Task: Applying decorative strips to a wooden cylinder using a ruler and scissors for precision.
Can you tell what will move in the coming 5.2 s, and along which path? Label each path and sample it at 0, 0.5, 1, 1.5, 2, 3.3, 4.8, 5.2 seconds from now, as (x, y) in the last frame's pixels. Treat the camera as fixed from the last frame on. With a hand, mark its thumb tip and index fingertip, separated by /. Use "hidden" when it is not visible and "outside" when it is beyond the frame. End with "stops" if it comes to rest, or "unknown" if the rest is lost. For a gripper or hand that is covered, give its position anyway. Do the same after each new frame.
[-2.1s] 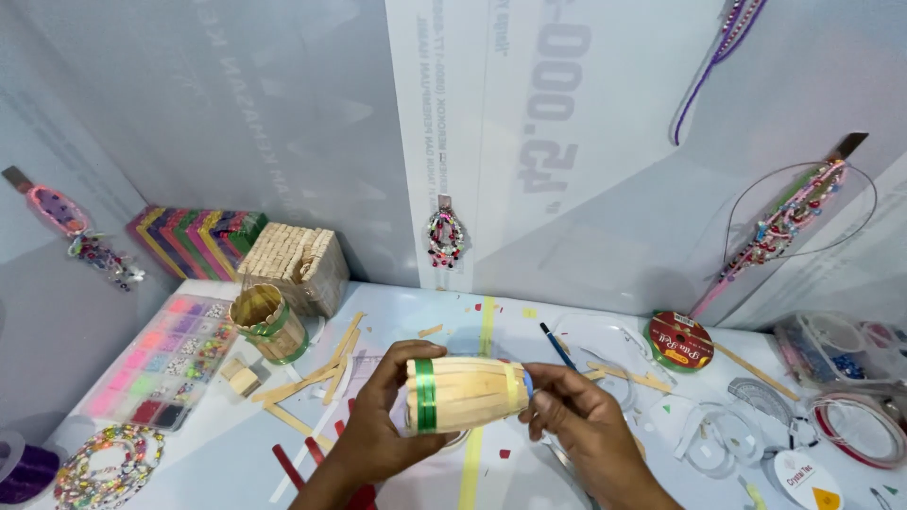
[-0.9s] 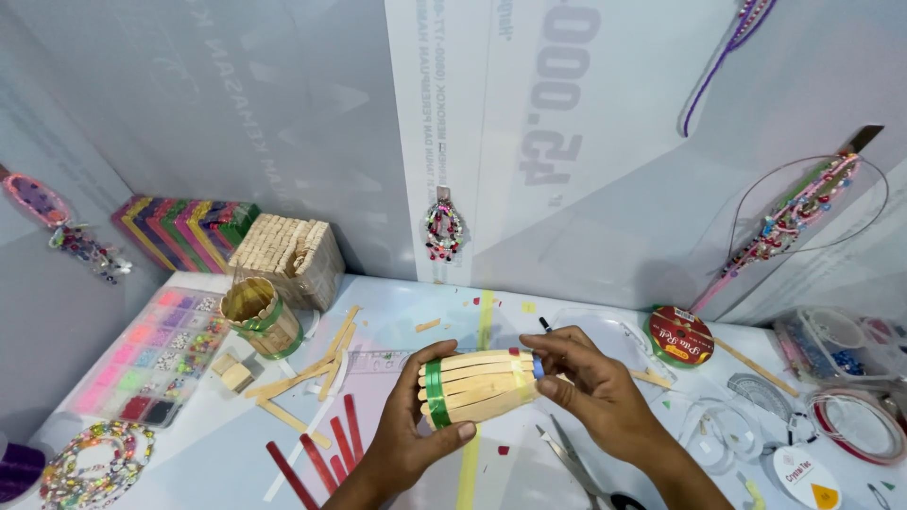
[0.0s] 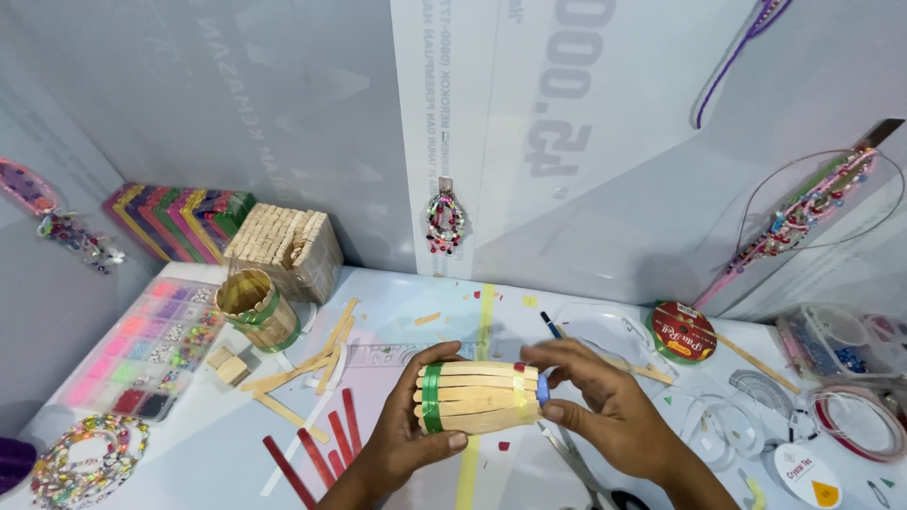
wooden stick cylinder with blue cap: (479, 397) (479, 396) (480, 385) (483, 391) (479, 396) (451, 397) (537, 288) (536, 288)
left hand: (465, 435)/(460, 347) (465, 436)/(461, 350) (463, 416)/(465, 349) (457, 410)/(471, 362) (447, 412)/(474, 363) (428, 397)/(426, 340) (545, 320)/(551, 243) (541, 317)/(554, 249)
right hand: (543, 404)/(525, 352) (542, 400)/(517, 359) (538, 394)/(517, 348) (523, 414)/(511, 347) (522, 429)/(509, 346) (512, 400)/(502, 381) (595, 410)/(588, 399) (599, 411)/(590, 400)

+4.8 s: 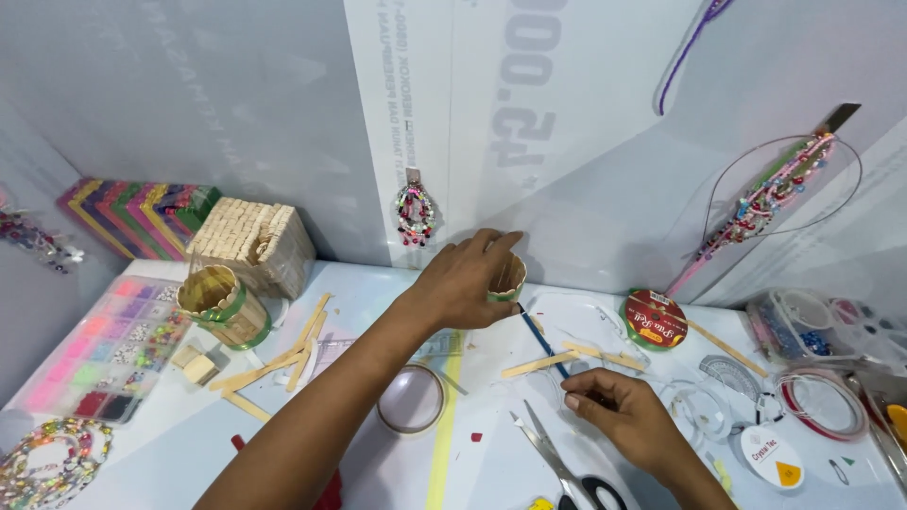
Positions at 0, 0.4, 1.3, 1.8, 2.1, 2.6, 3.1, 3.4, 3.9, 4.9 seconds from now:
wooden stick cylinder with blue cap: (507, 280) (507, 281) (363, 279) (358, 288) (358, 294) (370, 266) (419, 297) (436, 301) (420, 295) (369, 282)
left hand: (516, 312)/(522, 235) (511, 310)/(525, 241) (385, 296)/(377, 215) (372, 310)/(372, 232) (363, 331)/(374, 241) (353, 277)/(355, 257) (440, 339)/(395, 291) (403, 329)/(396, 294) (428, 324)/(385, 271) (372, 310)/(327, 245)
right hand: (567, 401)/(561, 390) (571, 402)/(563, 392) (568, 405)/(558, 396) (567, 407)/(557, 399) (567, 409)/(558, 400) (538, 390)/(529, 377) (400, 307)/(400, 289) (439, 323)/(418, 290) (449, 293)/(414, 287) (568, 350)/(554, 335)

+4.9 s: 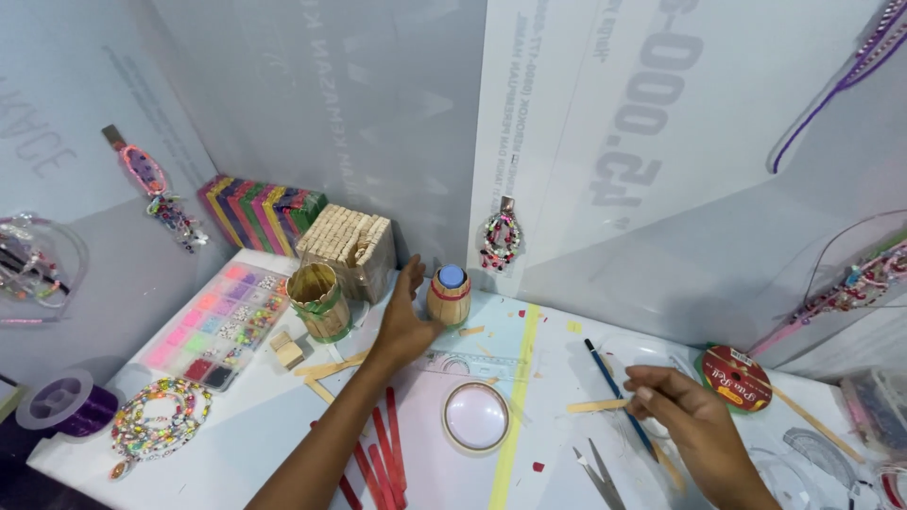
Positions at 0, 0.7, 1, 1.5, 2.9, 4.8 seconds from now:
black-handled scissors: (605, 486) (605, 486) (605, 486) (605, 486) (605, 486) outside
small red scrap: (539, 466) (539, 466) (539, 466) (539, 466) hidden (526, 399)
left hand: (449, 323)/(415, 257) (402, 306)/(409, 285) (409, 310)/(416, 288) (416, 320)/(426, 305) (466, 373)/(478, 363) (523, 397)/(525, 400)
right hand: (642, 392)/(628, 375) (598, 485)/(598, 462) (601, 484)/(593, 468) (549, 486)/(546, 479) (539, 471)/(532, 475) outside

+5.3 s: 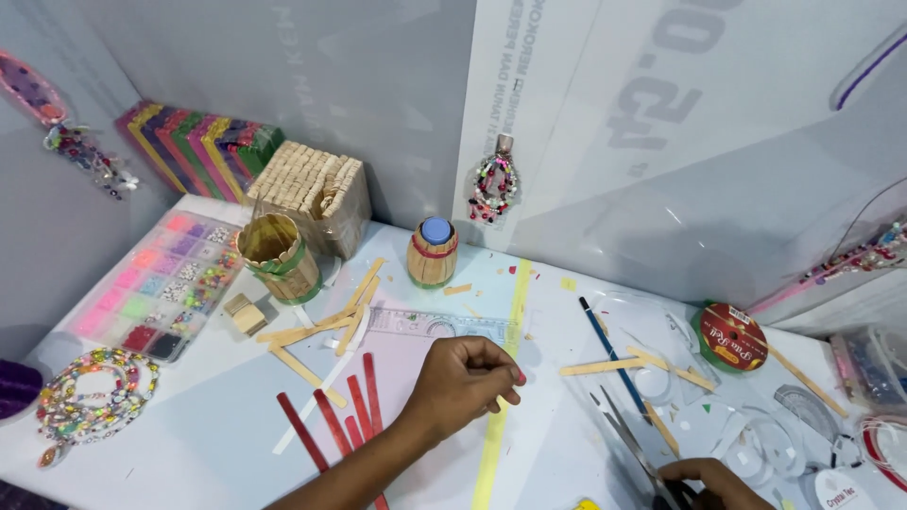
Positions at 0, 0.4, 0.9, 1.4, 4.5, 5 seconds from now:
black-handled scissors: (648, 468) (649, 467) (592, 422) (595, 413) (632, 456) (632, 456)
small red scrap: (520, 380) (520, 376) (521, 405) (521, 433) stops
left hand: (512, 374)/(516, 379) (511, 373)/(530, 367) (529, 402)/(542, 403) (552, 412)/(529, 399) unknown
right hand: outside/(658, 468) (658, 505)/(640, 465) (586, 469)/(590, 415) (584, 457)/(605, 404) unknown

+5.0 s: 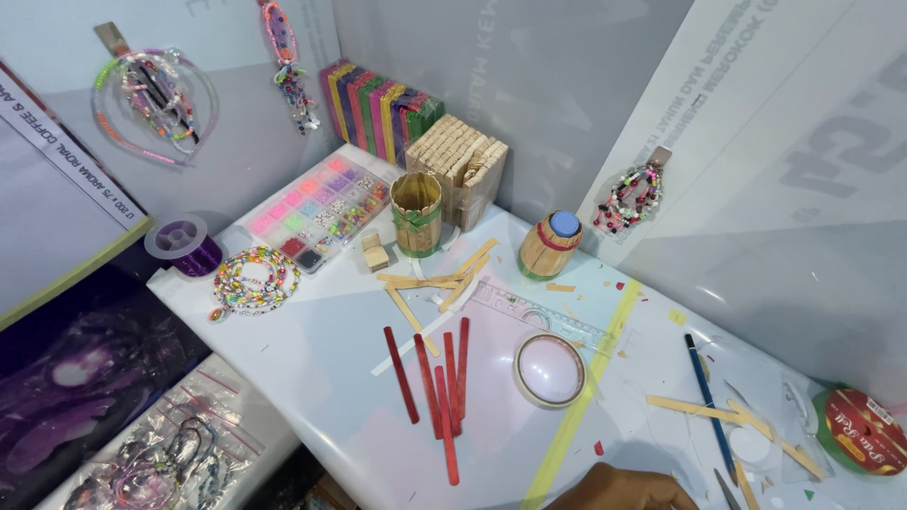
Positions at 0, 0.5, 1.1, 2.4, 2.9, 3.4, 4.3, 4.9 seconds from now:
yellow utility knife: hidden hidden hidden hidden outside (587, 508) (759, 430) (737, 452)
red craft stick: (462, 366) (462, 366) (462, 366) (462, 366) (454, 346) (454, 336) (459, 291) (576, 401)

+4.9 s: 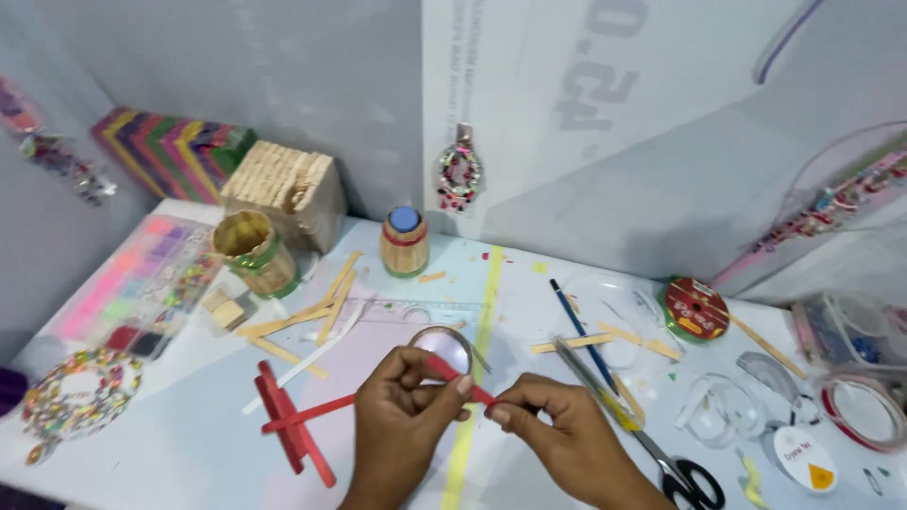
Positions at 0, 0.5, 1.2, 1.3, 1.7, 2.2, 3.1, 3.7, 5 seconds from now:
clear plastic ruler: (421, 312) (421, 312) (421, 312) (421, 312) (420, 310) (433, 306) (515, 428) (523, 448) (532, 448)
red craft stick: (465, 385) (502, 452) (502, 452) (500, 454) (489, 422) (506, 459) (516, 441) (530, 441) (536, 430)
left hand: (467, 379)/(444, 375) (456, 451)/(451, 460) (456, 444)/(452, 456) (454, 448)/(449, 460) (460, 458)/(449, 464) (467, 472)/(449, 475) (491, 457)/(486, 437) (516, 468)/(521, 433) (524, 462)/(525, 430)
right hand: (493, 411)/(494, 423) (542, 454)/(542, 467) (548, 462)/(558, 473) (558, 445)/(561, 454) (482, 322)/(478, 294) (500, 305)/(499, 307) (571, 427)/(567, 428) (566, 434)/(556, 439) (567, 469)/(554, 424)

